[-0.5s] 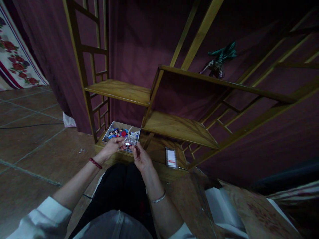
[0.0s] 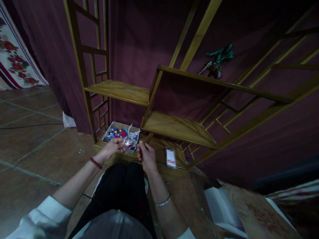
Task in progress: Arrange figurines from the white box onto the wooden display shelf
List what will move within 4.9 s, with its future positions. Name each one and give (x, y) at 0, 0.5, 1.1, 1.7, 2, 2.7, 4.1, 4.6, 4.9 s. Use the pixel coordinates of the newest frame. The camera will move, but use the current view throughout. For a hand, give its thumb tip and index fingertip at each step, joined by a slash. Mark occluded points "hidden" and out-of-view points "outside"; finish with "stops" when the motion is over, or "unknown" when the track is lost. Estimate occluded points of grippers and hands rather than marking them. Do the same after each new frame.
clear crystal deer figurine: (129, 140) (131, 142) (132, 145) (132, 145) (132, 145) (129, 143) (133, 140) (137, 141) (140, 141)
left hand: (128, 143)/(126, 146) (129, 144)/(127, 147) (130, 145)/(129, 147) (130, 145)/(130, 147) (130, 146)/(130, 147) (127, 145)/(127, 146) (133, 145)/(134, 143) (135, 142)/(137, 140) (137, 133)/(138, 134)
right hand: (140, 141)/(138, 146) (139, 141)/(138, 140) (139, 141)/(137, 143) (141, 139)/(138, 144) (143, 138)/(137, 143) (138, 143)/(134, 141) (139, 144)/(138, 139) (146, 146)/(144, 140) (147, 147)/(146, 140)

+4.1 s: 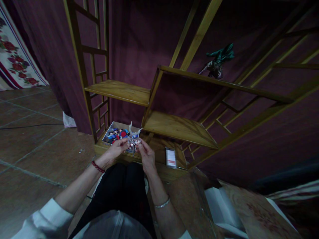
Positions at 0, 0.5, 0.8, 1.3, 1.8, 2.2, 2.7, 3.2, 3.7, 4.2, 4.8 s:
clear crystal deer figurine: (133, 140) (137, 141) (140, 141) (140, 141) (142, 142) (146, 142) (154, 142) (170, 140) (191, 128) (221, 115) (252, 101)
left hand: (133, 145)/(134, 143) (135, 142)/(137, 140) (137, 133)/(138, 134) (135, 133)/(135, 136) (136, 131)/(138, 135) (143, 145)/(144, 144) (152, 146)/(151, 147) (168, 143)/(163, 143) (189, 133)/(183, 133) (212, 119)/(209, 121) (239, 106)/(238, 108)
right hand: (140, 144)/(138, 138) (146, 146)/(144, 140) (147, 147)/(146, 140) (147, 149)/(146, 142) (149, 147)/(148, 141) (154, 147)/(152, 141) (164, 146)/(160, 141) (180, 144)/(174, 141) (200, 137)/(196, 132) (232, 126)/(225, 120) (265, 112)/(256, 106)

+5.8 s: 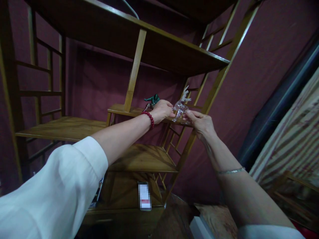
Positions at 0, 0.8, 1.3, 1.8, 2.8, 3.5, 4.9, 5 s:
left hand: (174, 113)/(175, 110) (178, 107)/(178, 106) (177, 106)/(178, 106) (177, 106)/(177, 108) (177, 109)/(175, 109) (177, 109)/(175, 110) (173, 124)/(176, 123) unknown
right hand: (185, 111)/(184, 113) (178, 107)/(179, 110) (176, 109)/(177, 111) (175, 109)/(176, 111) (175, 115)/(176, 113) (175, 115)/(174, 112) (188, 111)/(187, 109) (189, 113)/(187, 111)

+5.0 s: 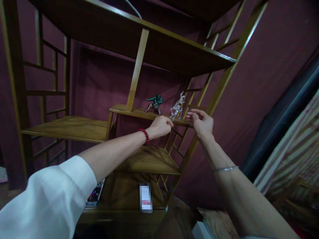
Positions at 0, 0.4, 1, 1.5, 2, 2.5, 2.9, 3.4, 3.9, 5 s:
right hand: (192, 113)/(190, 111) (169, 140)/(166, 138) (112, 176)/(108, 175) (90, 192)/(83, 191) (86, 205)/(80, 204) (88, 202)/(84, 199) (93, 196)/(90, 194) (89, 196)/(89, 195) (89, 194)/(90, 195) (90, 188)/(88, 187)

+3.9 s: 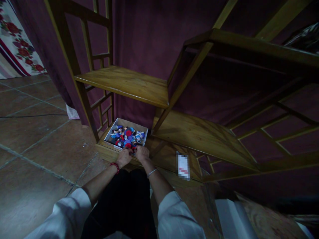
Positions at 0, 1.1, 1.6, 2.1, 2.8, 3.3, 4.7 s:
left hand: (129, 154)/(133, 153) (132, 148)/(134, 149) (133, 147)/(133, 148) (132, 144)/(132, 146) (132, 144)/(131, 146) (130, 144)/(130, 143) (123, 135)/(123, 135)

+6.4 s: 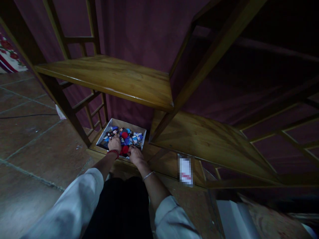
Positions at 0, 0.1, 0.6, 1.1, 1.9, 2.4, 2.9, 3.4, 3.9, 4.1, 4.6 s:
left hand: (119, 136)/(117, 138) (119, 137)/(117, 138) (121, 141)/(119, 137) (119, 141)/(118, 137) (125, 146)/(127, 145) (124, 147)/(127, 147) (126, 149)/(128, 147) (129, 150)/(129, 146) unknown
right hand: (129, 154)/(128, 152) (129, 154)/(128, 152) (129, 154)/(128, 152) (129, 153)/(128, 152) (130, 152)/(129, 151) (132, 150)/(130, 146) (132, 151)/(130, 147) (132, 150)/(130, 148) (133, 147)/(133, 146) stops

